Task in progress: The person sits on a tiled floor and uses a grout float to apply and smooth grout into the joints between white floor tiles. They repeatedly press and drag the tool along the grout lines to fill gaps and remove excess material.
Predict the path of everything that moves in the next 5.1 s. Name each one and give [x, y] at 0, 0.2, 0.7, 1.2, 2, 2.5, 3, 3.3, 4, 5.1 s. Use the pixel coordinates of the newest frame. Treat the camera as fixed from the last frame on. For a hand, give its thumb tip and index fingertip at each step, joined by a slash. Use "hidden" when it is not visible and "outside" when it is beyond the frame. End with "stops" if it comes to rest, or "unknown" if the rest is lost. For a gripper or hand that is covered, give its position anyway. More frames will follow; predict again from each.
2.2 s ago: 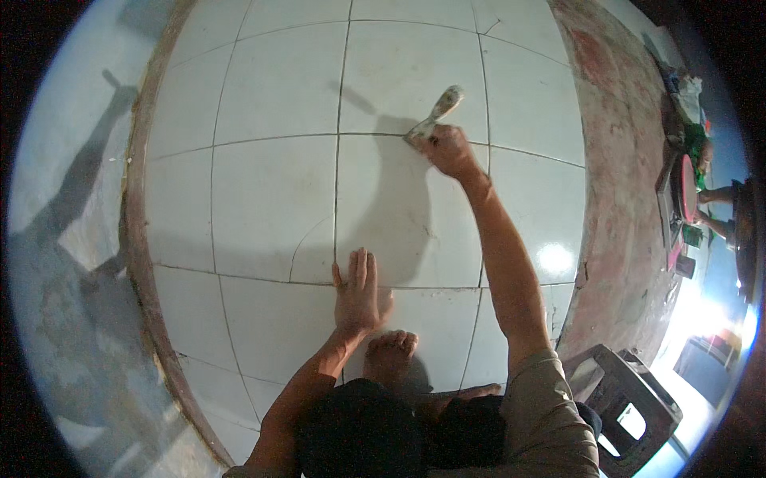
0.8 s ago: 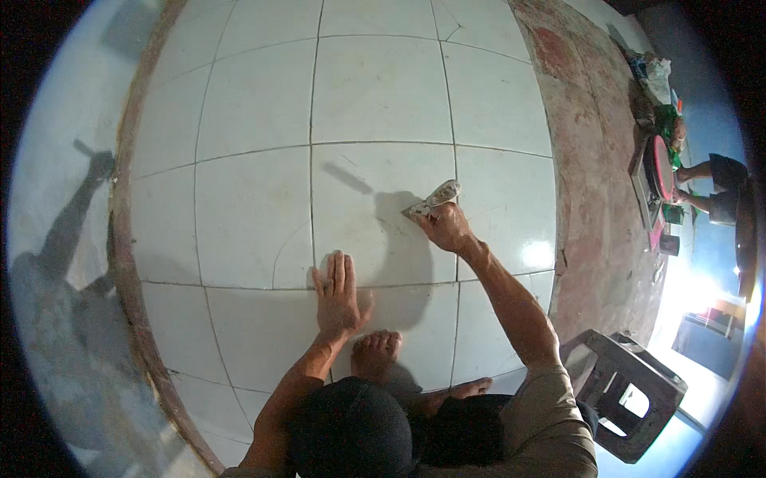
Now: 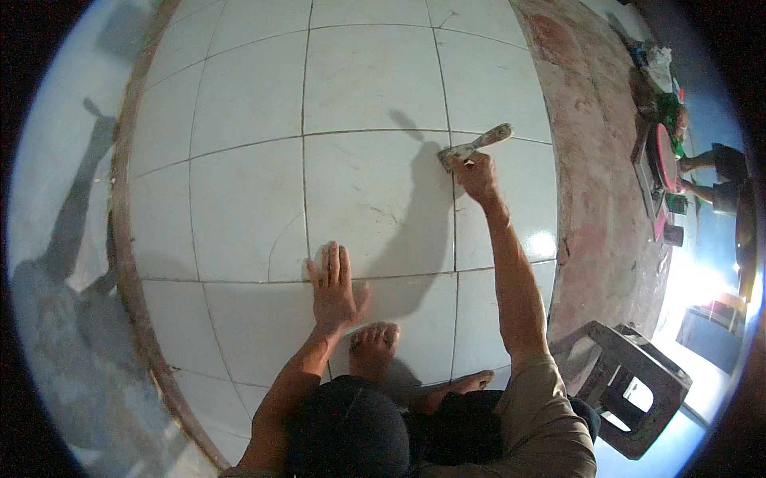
metal putty knife with a worn handle: [474, 146] [422, 198] [424, 180] [411, 174] [433, 182] [466, 217] [460, 220] [447, 213] [423, 199] [486, 273]
right hand: [443, 160]/[441, 160] [404, 209]/[414, 209] [403, 198]/[413, 200] [390, 196]/[396, 193] [405, 200]/[419, 209] [441, 217]/[443, 221] [427, 222]/[430, 221] [415, 215]/[419, 219] [405, 209]/[408, 211] [461, 265]/[459, 266]

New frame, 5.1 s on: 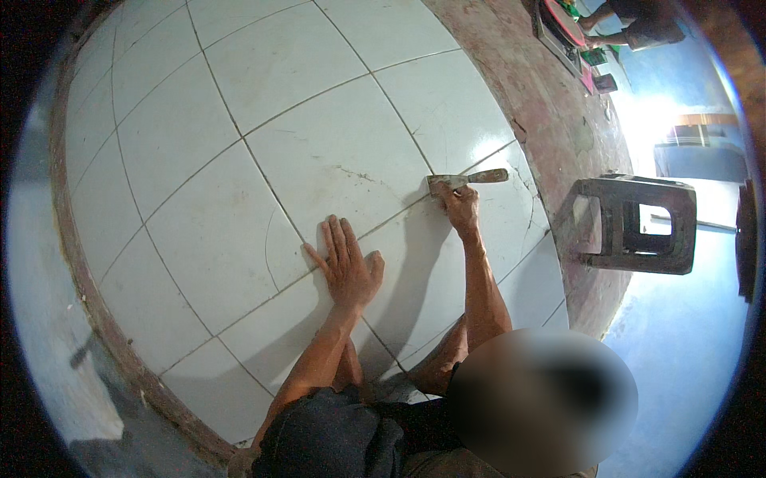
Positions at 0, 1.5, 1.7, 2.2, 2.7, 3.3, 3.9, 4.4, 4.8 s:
metal putty knife with a worn handle: [466, 179] [452, 196] [435, 199] [426, 204] [424, 207] [406, 213] [382, 225] [404, 221] [400, 227]
left hand: [374, 253]/[343, 223] [362, 256]/[332, 223] [356, 259]/[326, 225] [354, 258]/[323, 227] [357, 258]/[325, 228] [349, 262]/[318, 231] [346, 266]/[314, 238] [364, 271]/[343, 237] [354, 243]/[333, 221]
right hand: [441, 183]/[439, 187] [423, 197]/[422, 203] [411, 198]/[412, 206] [400, 201]/[405, 211] [391, 206]/[395, 219] [377, 215]/[382, 221] [357, 230]/[364, 236] [378, 222]/[373, 235] [375, 233]/[365, 240]

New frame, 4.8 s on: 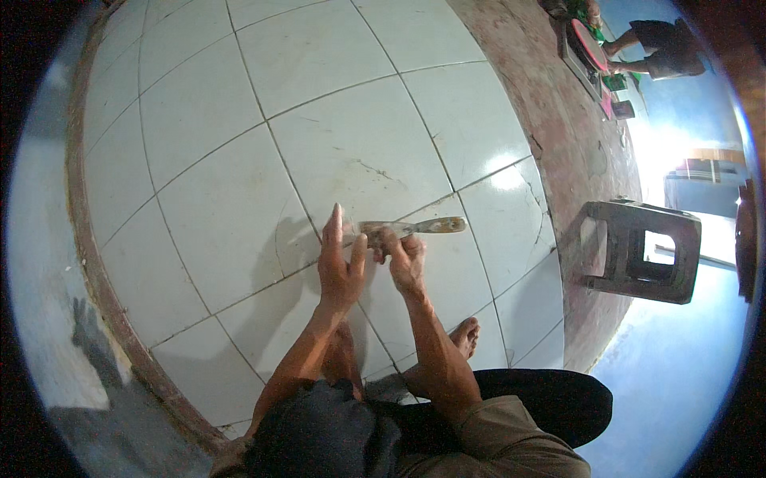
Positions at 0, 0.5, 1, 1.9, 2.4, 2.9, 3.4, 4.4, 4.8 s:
metal putty knife with a worn handle: [412, 227] [460, 201] [444, 184] [431, 187] [428, 192] [424, 198] [407, 204] [456, 190] [425, 176]
left hand: [365, 237]/[347, 213] [335, 235]/[322, 217] [326, 236]/[300, 211] [327, 236]/[304, 213] stops
right hand: [387, 230]/[376, 236] [435, 196]/[430, 201] [417, 185]/[419, 195] [408, 183]/[413, 197] [396, 195]/[401, 207] [395, 194]/[400, 208] [387, 199]/[396, 216] [428, 185]/[428, 196] [398, 177]/[400, 186]

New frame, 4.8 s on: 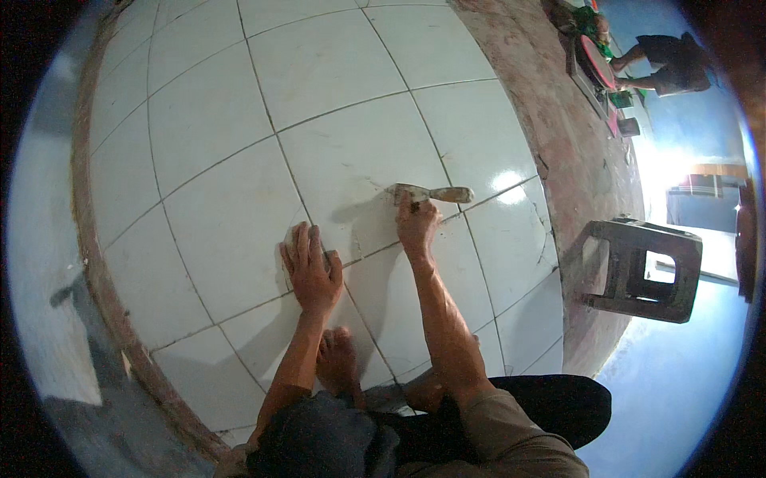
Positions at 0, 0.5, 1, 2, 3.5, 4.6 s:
metal putty knife with a worn handle: [432, 194] [419, 187] [449, 181] [421, 159] [391, 147] [410, 192]
right hand: [405, 194]/[407, 202] [393, 189]/[399, 202] [419, 181]/[420, 194] [389, 166]/[394, 178] [372, 166]/[373, 168] [390, 200]/[393, 208]

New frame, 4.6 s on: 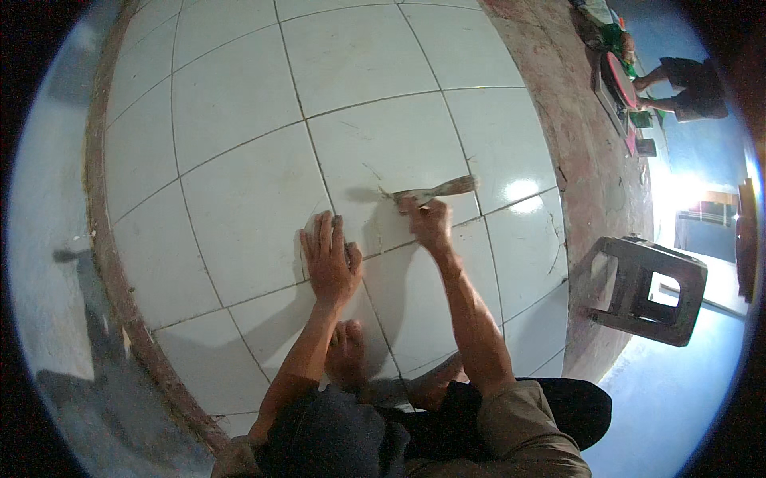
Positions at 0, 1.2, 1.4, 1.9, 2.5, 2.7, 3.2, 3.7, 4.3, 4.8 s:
metal putty knife with a worn handle: [433, 191] [423, 210] [443, 215] [428, 194] [468, 187] [435, 178] [428, 171] [409, 163] [420, 160] [426, 165]
right hand: [413, 198]/[415, 206] [396, 209]/[398, 226] [406, 209]/[407, 220] [399, 192]/[399, 204] [440, 182]/[437, 193] [406, 178]/[407, 187] [397, 173]/[401, 184] [383, 170]/[389, 183] [390, 164]/[393, 179] [402, 180]/[408, 183]

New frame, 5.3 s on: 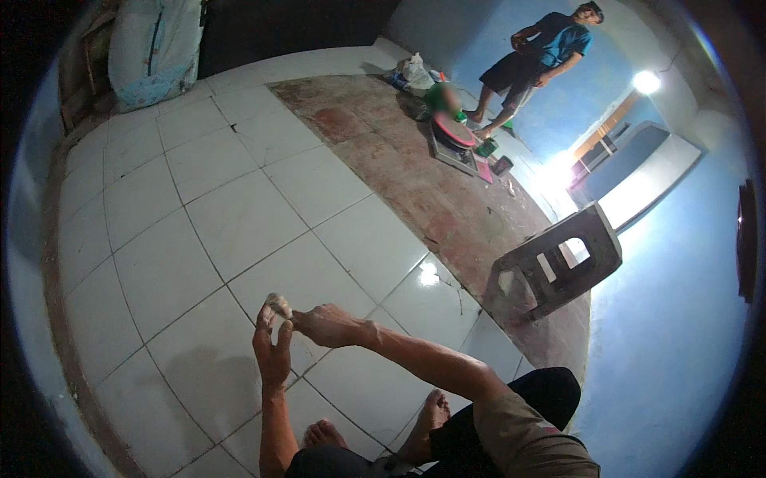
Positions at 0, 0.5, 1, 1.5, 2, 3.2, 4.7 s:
metal putty knife with a worn handle: [281, 308] [279, 275] [254, 293] [269, 329] [293, 248] [255, 253] [266, 296]
left hand: [286, 320]/[275, 301] [277, 286]/[283, 275] [262, 300]/[260, 291] [275, 335]/[266, 328] [217, 361]/[188, 346] stops
right hand: [299, 326]/[296, 320] [286, 326]/[296, 316] [304, 329]/[297, 316] [271, 375]/[268, 371] [284, 266]/[286, 264] [247, 279]/[251, 280] [265, 316]/[265, 311]

